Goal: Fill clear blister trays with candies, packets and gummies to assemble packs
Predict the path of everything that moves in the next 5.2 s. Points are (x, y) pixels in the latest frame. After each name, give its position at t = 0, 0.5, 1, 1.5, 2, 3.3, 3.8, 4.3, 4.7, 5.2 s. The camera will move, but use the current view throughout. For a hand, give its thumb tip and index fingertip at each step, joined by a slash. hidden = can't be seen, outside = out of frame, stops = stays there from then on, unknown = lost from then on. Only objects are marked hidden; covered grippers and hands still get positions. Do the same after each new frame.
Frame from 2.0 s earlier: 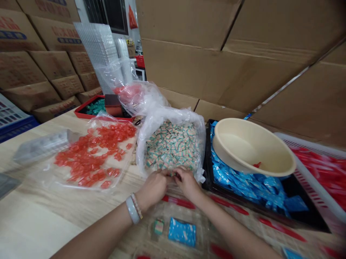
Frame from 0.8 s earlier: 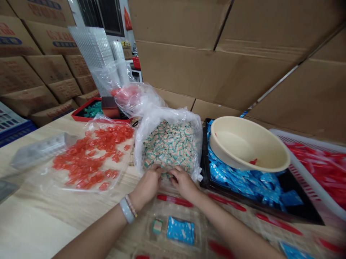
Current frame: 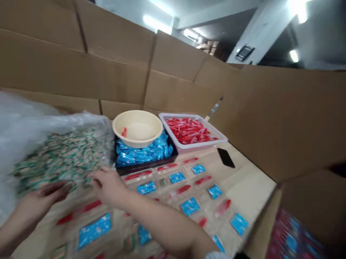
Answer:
small green and beige packet: (88, 181) (244, 192) (247, 238) hidden hidden (240, 237) (240, 237) (240, 237) (240, 237) hidden
small green and beige packet: (70, 186) (153, 207) (242, 230) hidden hidden (218, 194) hidden hidden hidden hidden
right hand: (96, 183)/(89, 180) (245, 194)/(240, 192) (254, 242)/(250, 238) (248, 238)/(244, 243) (246, 240)/(244, 244) (218, 195)/(219, 195) (217, 198)/(212, 200) (219, 197)/(216, 200) (220, 196)/(217, 201) (103, 183)/(106, 189)

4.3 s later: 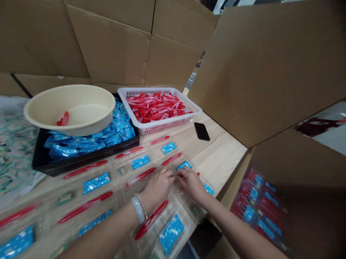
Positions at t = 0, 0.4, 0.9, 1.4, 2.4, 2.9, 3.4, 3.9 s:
left hand: (174, 183)/(178, 185) (173, 187)/(178, 185) outside outside outside outside outside outside
right hand: (180, 176)/(177, 179) (180, 175)/(177, 180) outside outside outside outside outside outside

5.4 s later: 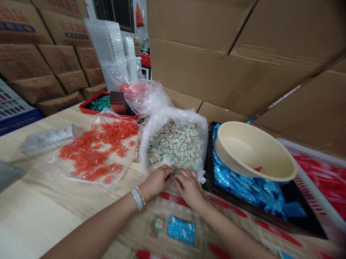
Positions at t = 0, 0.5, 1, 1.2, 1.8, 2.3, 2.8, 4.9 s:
small green and beige packet: hidden hidden hidden hidden hidden (173, 170) (172, 175) outside
left hand: (171, 179)/(176, 177) (170, 179)/(179, 170) (170, 187)/(174, 167) (170, 186)/(175, 168) (175, 172)/(177, 173) (170, 168)/(174, 168) (172, 178)/(179, 176) unknown
right hand: (177, 180)/(174, 178) (177, 179)/(173, 176) (176, 179)/(172, 176) (176, 179)/(172, 177) (177, 173)/(173, 169) (176, 174)/(174, 168) (176, 178)/(172, 173) outside

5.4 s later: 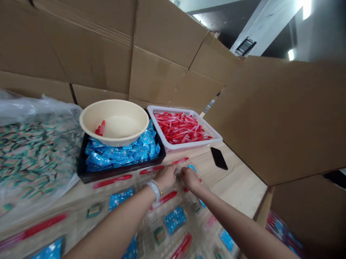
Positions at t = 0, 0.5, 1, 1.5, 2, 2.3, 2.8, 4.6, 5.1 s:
left hand: (174, 176)/(180, 173) (159, 182)/(165, 176) outside unknown
right hand: (183, 175)/(181, 176) (183, 176)/(181, 178) (22, 175)/(35, 182) outside unknown

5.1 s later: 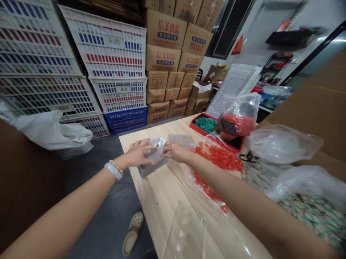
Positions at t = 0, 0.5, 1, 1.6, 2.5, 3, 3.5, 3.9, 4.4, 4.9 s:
clear plastic blister tray: (185, 232) (185, 232) outside outside hidden hidden outside stops
clear plastic blister tray: (153, 149) (151, 149) (160, 205) (174, 218) (167, 198) stops
handful of red gummies: hidden hidden hidden hidden (229, 201) (228, 199) (243, 191) (254, 222) (256, 251) outside
red wrapped gummy: hidden hidden hidden hidden hidden hidden hidden hidden (280, 258) outside
left hand: (156, 166)/(157, 151) (156, 162)/(158, 161) (171, 189)/(166, 193) (191, 218)/(191, 220) (226, 198)/(227, 196) (228, 189)/(226, 186) (253, 190)/(245, 186) (256, 208)/(249, 204) (265, 236)/(261, 235) unknown
right hand: (163, 157)/(162, 158) (165, 157)/(162, 157) outside/(204, 243) outside (241, 209)/(231, 198) (236, 200)/(231, 197) (248, 196)/(243, 190) (259, 218)/(257, 216) outside outside

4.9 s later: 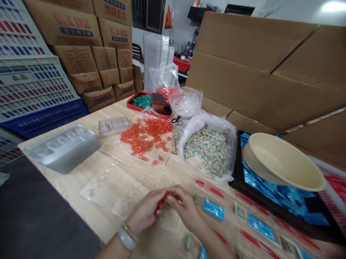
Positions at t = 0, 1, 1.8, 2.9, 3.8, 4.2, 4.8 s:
handful of red gummies: (159, 186) (160, 200) (146, 192) (162, 196) (166, 189) (169, 187) (169, 192)
red wrapped gummy: (168, 194) (168, 183) (168, 179) stops
red wrapped gummy: hidden hidden (184, 199) (166, 192) (175, 190) stops
right hand: (170, 194)/(167, 191) (171, 184)/(164, 181) (188, 200)/(187, 200) (169, 189)/(165, 187) (175, 189)/(168, 188) (174, 186)/(170, 188) (173, 188)/(175, 191)

